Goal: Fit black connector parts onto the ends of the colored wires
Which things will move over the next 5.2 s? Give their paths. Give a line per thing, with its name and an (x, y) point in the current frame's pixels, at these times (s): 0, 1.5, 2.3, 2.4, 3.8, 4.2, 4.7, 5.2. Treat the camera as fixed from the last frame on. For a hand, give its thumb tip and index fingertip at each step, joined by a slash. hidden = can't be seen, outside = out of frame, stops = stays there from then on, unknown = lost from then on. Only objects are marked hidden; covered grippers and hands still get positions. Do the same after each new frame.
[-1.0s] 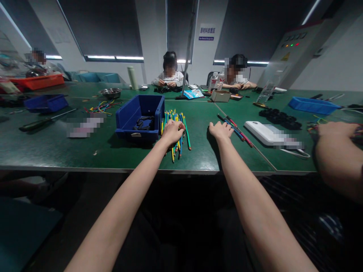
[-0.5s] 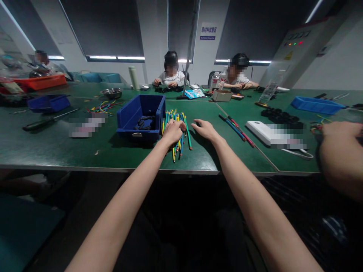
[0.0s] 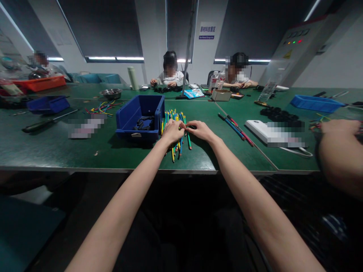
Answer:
yellow-green wire: hidden hidden (203, 108) (203, 108) (197, 119) (200, 125) (200, 122) (199, 121)
left hand: (183, 130)/(185, 130) (187, 126)/(188, 126) (189, 129)/(189, 124) (188, 129)/(189, 124) (178, 120)/(178, 113) (181, 121)/(184, 121) (183, 121)/(185, 117) (176, 118)/(177, 115)
right hand: (187, 129)/(184, 128) (187, 122)/(186, 128) (195, 114)/(197, 110) (196, 114)/(198, 110) (191, 116)/(195, 124) (194, 121)/(195, 127) (189, 117)/(194, 125) (192, 116)/(196, 123)

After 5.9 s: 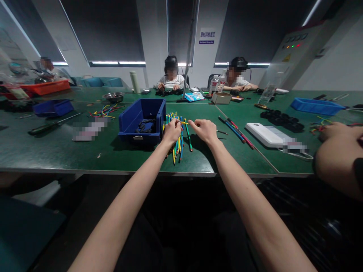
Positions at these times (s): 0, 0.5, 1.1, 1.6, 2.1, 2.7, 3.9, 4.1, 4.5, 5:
left hand: (179, 123)/(182, 126) (179, 123)/(182, 126) (180, 123)/(183, 126) (178, 121)/(181, 123) (179, 120)/(182, 125) (179, 123)/(182, 127) (178, 126)/(182, 123) (180, 123)/(186, 122) (150, 117)/(150, 113) unknown
right hand: (189, 121)/(194, 130) (188, 123)/(194, 132) (193, 123)/(196, 131) (193, 120)/(195, 127) (189, 123)/(191, 125) (187, 125)/(185, 124) (189, 123)/(190, 125) stops

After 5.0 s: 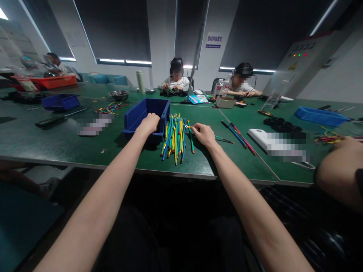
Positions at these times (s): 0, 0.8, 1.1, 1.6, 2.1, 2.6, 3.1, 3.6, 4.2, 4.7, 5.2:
yellow-green wire: (209, 134) (210, 135) (209, 133) (211, 132) (208, 132) (208, 131) (206, 130) (205, 129) (204, 125) (205, 125) (204, 130)
black connector sleeve: hidden hidden hidden hidden (182, 124) (182, 124) (182, 124) (183, 124) (185, 122) (187, 122) (189, 125)
right hand: (192, 128)/(192, 130) (192, 128)/(192, 130) (192, 126)/(193, 128) (195, 123)/(196, 125) (192, 126)/(193, 128) (192, 125)/(192, 128) (191, 126)/(192, 127) (191, 125)/(190, 128) (194, 124)/(192, 125) (194, 123)/(193, 124) (193, 128)/(194, 121)

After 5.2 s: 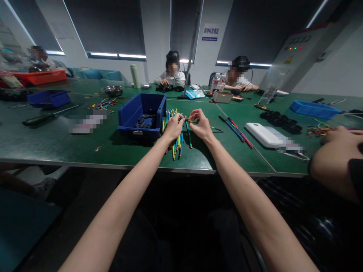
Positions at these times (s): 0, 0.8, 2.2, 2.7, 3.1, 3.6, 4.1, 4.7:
left hand: (184, 119)/(185, 120) (181, 118)/(183, 123) (179, 115)/(181, 122) (179, 119)/(181, 120) (178, 115)/(180, 122) (179, 116)/(181, 124) (179, 115)/(180, 124) (177, 114)/(178, 121)
right hand: (190, 123)/(191, 116) (190, 123)/(189, 121) (192, 116)/(194, 125) (193, 117)/(192, 120) (192, 118)/(191, 121) (190, 118)/(193, 125) (194, 116)/(196, 124) (201, 114)/(203, 122)

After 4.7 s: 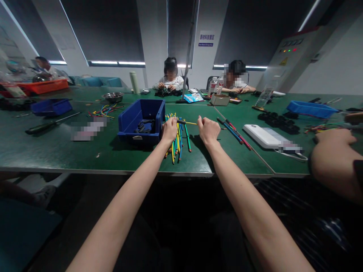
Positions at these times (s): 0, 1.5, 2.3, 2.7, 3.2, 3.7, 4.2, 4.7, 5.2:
right hand: (199, 118)/(202, 126) (198, 118)/(200, 126) (195, 119)/(198, 128) (191, 121)/(195, 128) stops

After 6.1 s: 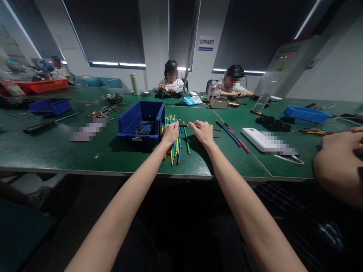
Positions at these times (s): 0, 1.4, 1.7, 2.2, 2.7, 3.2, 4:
yellow-green wire: (199, 127) (198, 122) (203, 128) (202, 131) (202, 134) (202, 134) (218, 132)
black connector sleeve: (183, 125) (180, 112) (190, 116) (188, 122) (190, 122) (193, 122) (207, 122)
right hand: (191, 122)/(193, 129) (203, 119)/(201, 128) (205, 131)/(205, 125) (205, 134)/(202, 131) (199, 131)/(198, 131) (203, 131)/(204, 132) (222, 133)/(224, 135)

